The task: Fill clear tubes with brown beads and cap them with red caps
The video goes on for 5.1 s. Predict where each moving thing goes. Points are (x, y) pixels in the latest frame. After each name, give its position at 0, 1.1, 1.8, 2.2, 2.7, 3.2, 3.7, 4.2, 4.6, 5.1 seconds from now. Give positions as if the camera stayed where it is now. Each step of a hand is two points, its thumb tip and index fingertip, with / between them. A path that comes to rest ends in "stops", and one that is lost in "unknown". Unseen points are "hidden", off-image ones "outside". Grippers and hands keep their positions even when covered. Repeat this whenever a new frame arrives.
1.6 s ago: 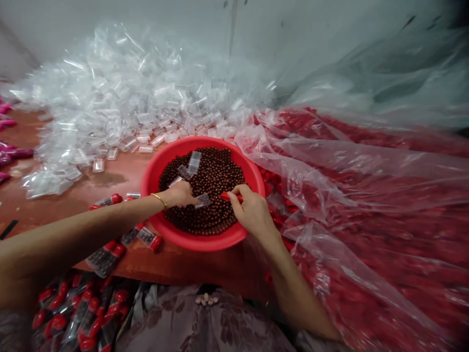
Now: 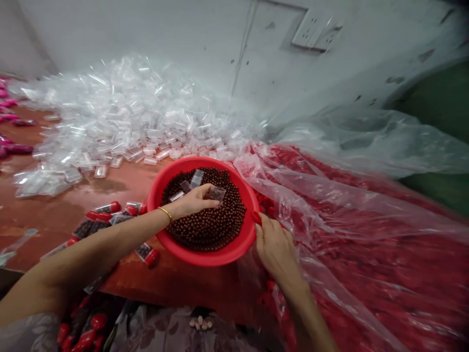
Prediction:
clear plastic tube: (216, 194) (215, 202) (216, 206) (218, 221) (180, 211) hidden hidden hidden hidden hidden
red cap: (256, 218) (225, 194) (224, 204) (225, 221) (191, 208) hidden hidden hidden hidden hidden
clear plastic tube: (177, 197) (177, 197) (177, 197) (177, 197) (177, 197) (177, 197) (179, 199) (191, 198) (203, 198) (220, 196)
red cap: hidden hidden hidden hidden hidden hidden (277, 231) (237, 218) (230, 218) (239, 202)
left hand: (223, 205)/(220, 196) (225, 212)/(225, 205) (218, 215)/(221, 212) (215, 228)/(214, 227) (193, 218)/(188, 212) unknown
right hand: (258, 225)/(255, 214) (230, 198)/(222, 187) (230, 202)/(219, 196) (230, 183)/(214, 177) (272, 204)/(262, 201) (267, 241)/(266, 237) (276, 225)/(282, 227) (236, 219)/(233, 222) (236, 218)/(231, 216) (252, 204)/(247, 196)

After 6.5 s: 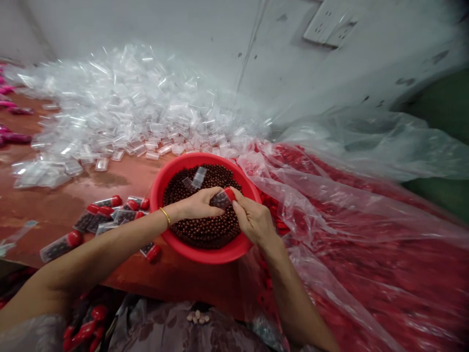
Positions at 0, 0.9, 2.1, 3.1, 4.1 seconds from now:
clear plastic tube: (219, 199) (215, 219) (194, 212) (160, 216) hidden
red cap: (229, 195) (225, 220) (207, 207) (166, 207) (136, 210)
red cap: hidden hidden (227, 215) (238, 221) (249, 219)
bunch of bead-filled tubes with red caps: (108, 217) (108, 217) (108, 217) (108, 217) (90, 231)
left hand: (226, 212)/(230, 201) (216, 224)/(215, 221) (203, 221)/(206, 196) (166, 219)/(165, 195) (141, 234)/(144, 214)
right hand: (235, 202)/(228, 187) (232, 184)/(215, 173) (213, 218)/(218, 198) (219, 214)/(216, 201) (230, 212)/(224, 210)

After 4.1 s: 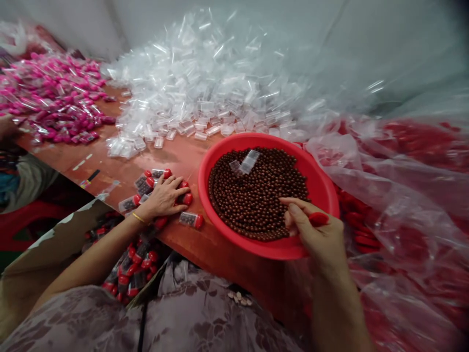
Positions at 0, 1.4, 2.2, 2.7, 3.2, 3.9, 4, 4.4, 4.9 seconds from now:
clear plastic tube: (236, 167) (237, 168) (289, 177) (297, 190) (284, 166) (283, 179) (281, 180) (288, 184) (274, 158)
red cap: (318, 219) (332, 221) (323, 216) (319, 188) hidden hidden hidden hidden hidden
left hand: (187, 207)/(189, 190) (233, 171)/(229, 176) (287, 189)/(285, 182) (299, 204)/(296, 195) (284, 180)/(283, 168) (285, 194)/(285, 182) (285, 193)/(284, 181) (286, 200)/(293, 186) (281, 173)/(282, 160)
right hand: (288, 205)/(279, 201) (306, 203)/(287, 200) (347, 201)/(317, 201) (338, 188)/(334, 189) unknown

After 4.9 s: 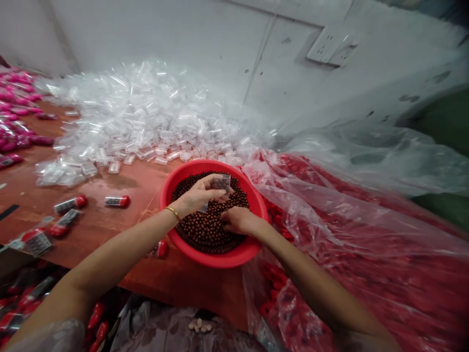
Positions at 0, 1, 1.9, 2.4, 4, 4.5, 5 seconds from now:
clear plastic tube: (221, 182) (229, 193) (226, 198) (224, 193) (224, 220) (177, 225) (123, 231)
red cap: hidden (253, 204) (234, 211) (236, 186) (231, 220) (183, 226) (134, 232)
left hand: (227, 193)/(228, 182) (237, 204)/(235, 199) (231, 212)/(229, 202) (235, 203)/(228, 199) (223, 228)/(221, 228) unknown
right hand: (228, 223)/(226, 222) (256, 170)/(250, 172) (232, 208)/(237, 215) (243, 194)/(233, 181) (244, 186)/(220, 178) (269, 220)/(266, 216) (274, 227)/(271, 228)

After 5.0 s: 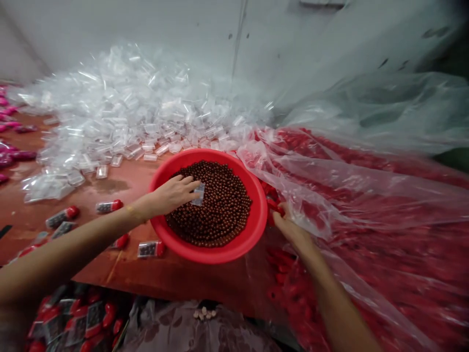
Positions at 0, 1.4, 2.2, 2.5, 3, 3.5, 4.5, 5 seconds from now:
clear plastic tube: (198, 194) (176, 205) (219, 202) (227, 193) (221, 190) (221, 190) (222, 210) (183, 206)
red cap: (274, 206) (231, 166) (258, 178) (260, 179) (246, 180) (230, 182) (232, 209) (194, 203)
clear plastic tube: hidden (215, 174) (199, 187) stops
left hand: (185, 197)/(197, 197) (176, 209)/(165, 216) (224, 208)/(220, 206) (230, 200)/(230, 192) (226, 199)/(229, 188) (229, 201)/(228, 194) (224, 221)/(219, 217) (189, 213)/(183, 210)
right hand: (274, 211)/(271, 212) (226, 169)/(226, 168) (249, 178)/(244, 177) (251, 182)/(246, 180) (245, 187)/(237, 185) (235, 191)/(227, 177) (231, 174)/(217, 173) (268, 178)/(256, 175)

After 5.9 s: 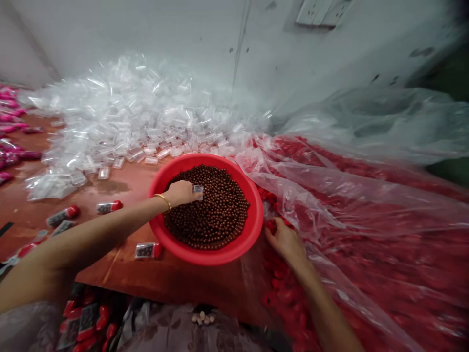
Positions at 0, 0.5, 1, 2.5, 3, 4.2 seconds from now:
clear plastic tube: (197, 192) (202, 201) (208, 191) (210, 190) (210, 195) (213, 216)
red cap: (271, 226) (282, 227) (284, 234) (228, 191) (219, 189) (216, 215)
left hand: (202, 195)/(190, 199) (205, 202)/(200, 208) (214, 189)/(211, 192) (215, 197)/(215, 189) (218, 201)/(216, 196) (214, 222)/(214, 216)
right hand: (267, 227)/(269, 224) (273, 224)/(277, 226) (284, 223)/(279, 232) (232, 196)/(228, 191) (225, 200)/(216, 183) (213, 185)/(206, 171)

